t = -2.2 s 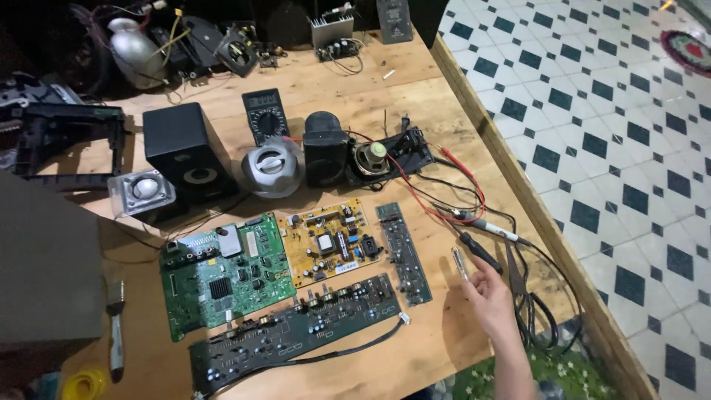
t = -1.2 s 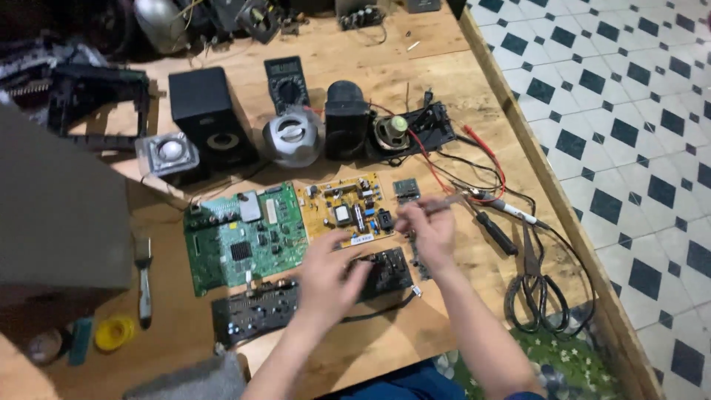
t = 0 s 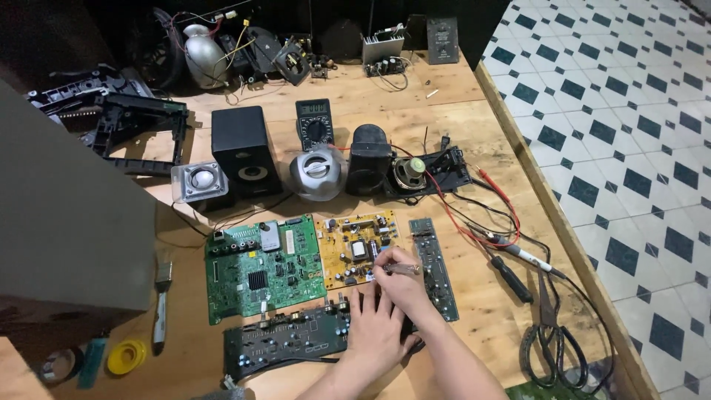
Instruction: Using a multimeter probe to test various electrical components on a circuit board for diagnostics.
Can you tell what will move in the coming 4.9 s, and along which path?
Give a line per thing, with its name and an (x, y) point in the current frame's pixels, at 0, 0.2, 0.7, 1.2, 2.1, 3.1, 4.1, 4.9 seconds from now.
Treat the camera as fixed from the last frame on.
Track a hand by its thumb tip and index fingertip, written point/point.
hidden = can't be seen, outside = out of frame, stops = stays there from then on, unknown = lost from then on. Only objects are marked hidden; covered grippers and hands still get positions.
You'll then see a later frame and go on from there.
clear-handled tester screwdriver probe: (399, 269) (399, 268) (398, 272) (397, 274) (354, 245) (383, 255) (406, 257) (379, 280)
left hand: (419, 337)/(403, 291) (419, 337)/(402, 291) (419, 336)/(401, 291) (418, 335)/(400, 289) (417, 337)/(403, 295) (413, 337)/(401, 294) (346, 274)/(346, 275) (341, 276)/(342, 277)
right hand: (380, 265)/(380, 269) (380, 265)/(379, 268) (375, 267)/(378, 272) (377, 268)/(378, 272) (350, 255)/(358, 253) (366, 255)/(365, 253) (380, 252)/(382, 252) (357, 277)/(360, 273)

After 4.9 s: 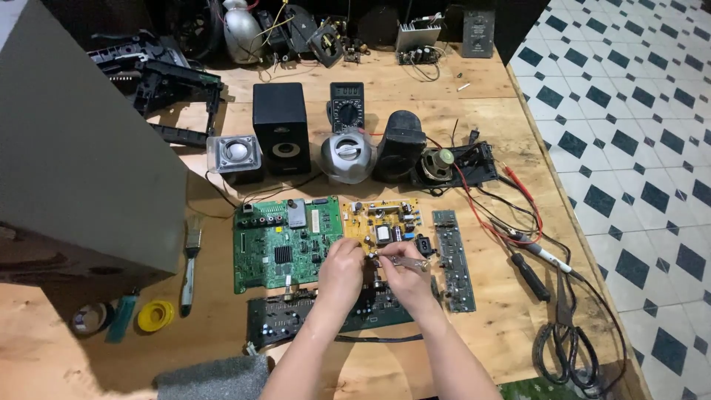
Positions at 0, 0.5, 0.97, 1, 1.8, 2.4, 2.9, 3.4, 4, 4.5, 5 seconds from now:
clear-handled tester screwdriver probe: (404, 261) (396, 266) (403, 263) (401, 261) (394, 252) (390, 248) (389, 253) (382, 255) (386, 250) (397, 234) (371, 229)
left hand: (364, 256)/(364, 257) (361, 254)/(361, 259) (363, 254)/(362, 257) (363, 254)/(362, 257) (356, 255)/(362, 252) (344, 265)/(353, 225) (344, 264)/(355, 225) (346, 262)/(359, 227) (350, 258)/(358, 232) (354, 262)/(360, 252) (399, 285)/(388, 267)
right hand: (382, 257)/(386, 253) (378, 258)/(380, 259) (379, 253)/(382, 254) (378, 251)/(381, 252) (373, 250)/(375, 246) (371, 251)/(373, 246) (368, 250)/(368, 246) (363, 253)/(363, 249) (363, 249)/(362, 244) (374, 235)/(376, 230) (359, 240)/(354, 235)

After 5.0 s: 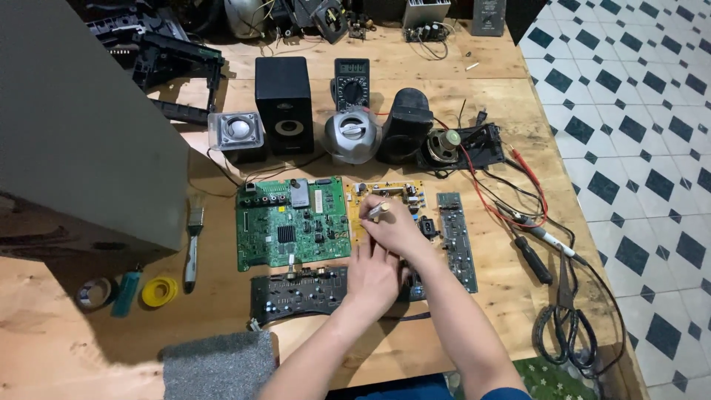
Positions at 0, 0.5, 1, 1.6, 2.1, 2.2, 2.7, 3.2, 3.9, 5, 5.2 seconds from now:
clear-handled tester screwdriver probe: (377, 211) (372, 206) (377, 202) (376, 196) (376, 196) (376, 195) (379, 196) (374, 197) (378, 184) (383, 188) (416, 201)
left hand: (403, 267)/(392, 249) (412, 280)/(393, 251) (411, 281)/(392, 250) (411, 281)/(392, 249) (410, 281)/(392, 251) (410, 282)/(392, 251) (410, 281)/(393, 249) (409, 282)/(392, 251) (409, 283)/(392, 251) (410, 283)/(392, 248) (405, 274)/(391, 236)
right hand: (364, 222)/(359, 217) (365, 216)/(362, 214) (365, 215)/(359, 210) (367, 210)/(362, 204) (366, 209)/(367, 205) (367, 209)/(369, 206) (363, 201)/(364, 197) (359, 205)/(358, 199) (359, 193)/(362, 190) (366, 196)/(368, 190) (385, 205)/(391, 196)

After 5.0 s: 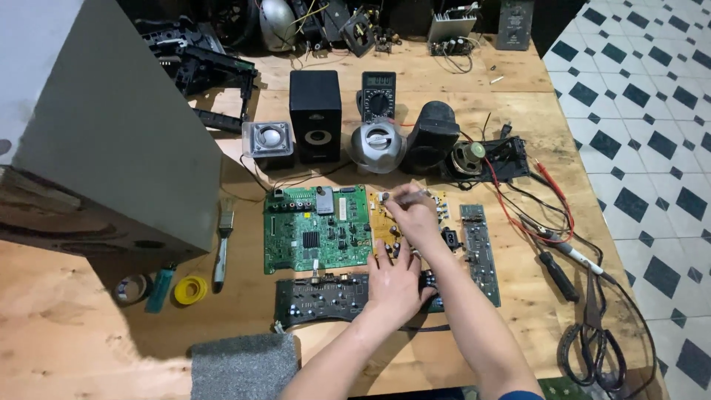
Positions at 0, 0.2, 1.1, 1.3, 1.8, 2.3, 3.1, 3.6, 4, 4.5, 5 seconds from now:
clear-handled tester screwdriver probe: (408, 198) (441, 212) (506, 235) (503, 236) (455, 251) (454, 245) (458, 248) (428, 258) (426, 252) (466, 238) (465, 239)
left hand: (432, 292)/(415, 257) (428, 284)/(415, 245) (357, 239)/(355, 223) (353, 240)/(351, 227) (424, 278)/(419, 264) (435, 299)/(430, 263) (447, 307)/(430, 262) (440, 318)/(422, 274) (440, 315)/(425, 271) (439, 314)/(429, 262) (440, 314)/(428, 262)
right hand: (390, 205)/(392, 199) (409, 214)/(416, 206) (474, 227)/(484, 226) (469, 229)/(477, 228) (431, 248)/(433, 244) (432, 243)/(435, 241) (433, 242)/(434, 239) (405, 254)/(404, 251) (405, 248)/(405, 250) (444, 233)/(447, 233) (444, 234)/(445, 234)

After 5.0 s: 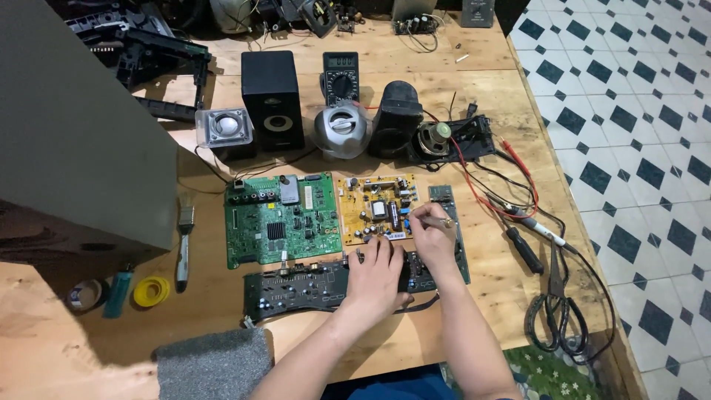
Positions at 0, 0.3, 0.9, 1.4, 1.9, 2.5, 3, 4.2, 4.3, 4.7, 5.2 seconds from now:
clear-handled tester screwdriver probe: (433, 221) (439, 216) (438, 223) (447, 219) (409, 187) (331, 188) (345, 193) (339, 185) (331, 184) (339, 185) (333, 187)
left hand: (412, 297)/(399, 246) (411, 297)/(399, 247) (409, 297)/(398, 247) (410, 297)/(399, 248) (410, 299)/(398, 249) (401, 287)/(387, 263) (401, 288)/(391, 260) (323, 250)/(308, 219) (322, 250)/(306, 218) (315, 248)/(308, 223) (311, 249)/(310, 224)
right hand: (413, 217)/(414, 217) (416, 214)/(417, 213) (420, 222)/(421, 222) (415, 212)/(418, 206) (395, 192)/(397, 189) (321, 206)/(320, 203) (332, 207)/(332, 205) (311, 193)/(311, 187) (304, 191)/(305, 183) (310, 188)/(314, 184) (310, 194)/(310, 187)

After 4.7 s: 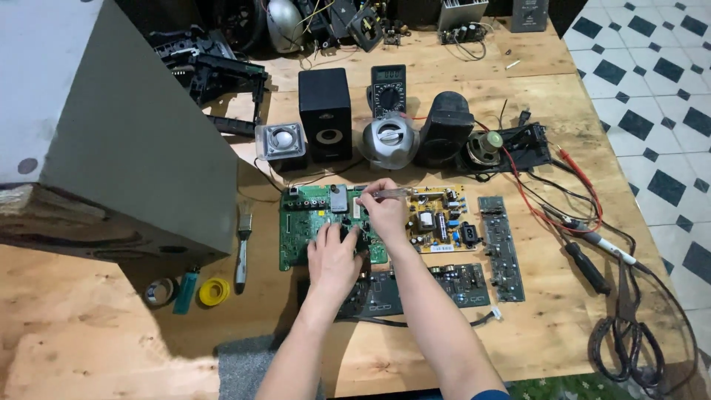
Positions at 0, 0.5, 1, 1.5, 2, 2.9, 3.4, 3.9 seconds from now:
clear-handled tester screwdriver probe: (387, 194) (380, 197) (365, 181) (368, 180) (370, 201) (361, 209) stops
left hand: (362, 256)/(355, 231) (357, 257)/(357, 232) (383, 263)/(358, 232) (390, 274)/(360, 235) (386, 281)/(360, 235) unknown
right hand: (358, 197)/(362, 193) (358, 203)/(358, 196) (350, 195)/(349, 189) (350, 200)/(351, 195) (350, 210)/(352, 206) (349, 222)/(349, 220) (349, 220)/(349, 218) (332, 235)/(338, 236)

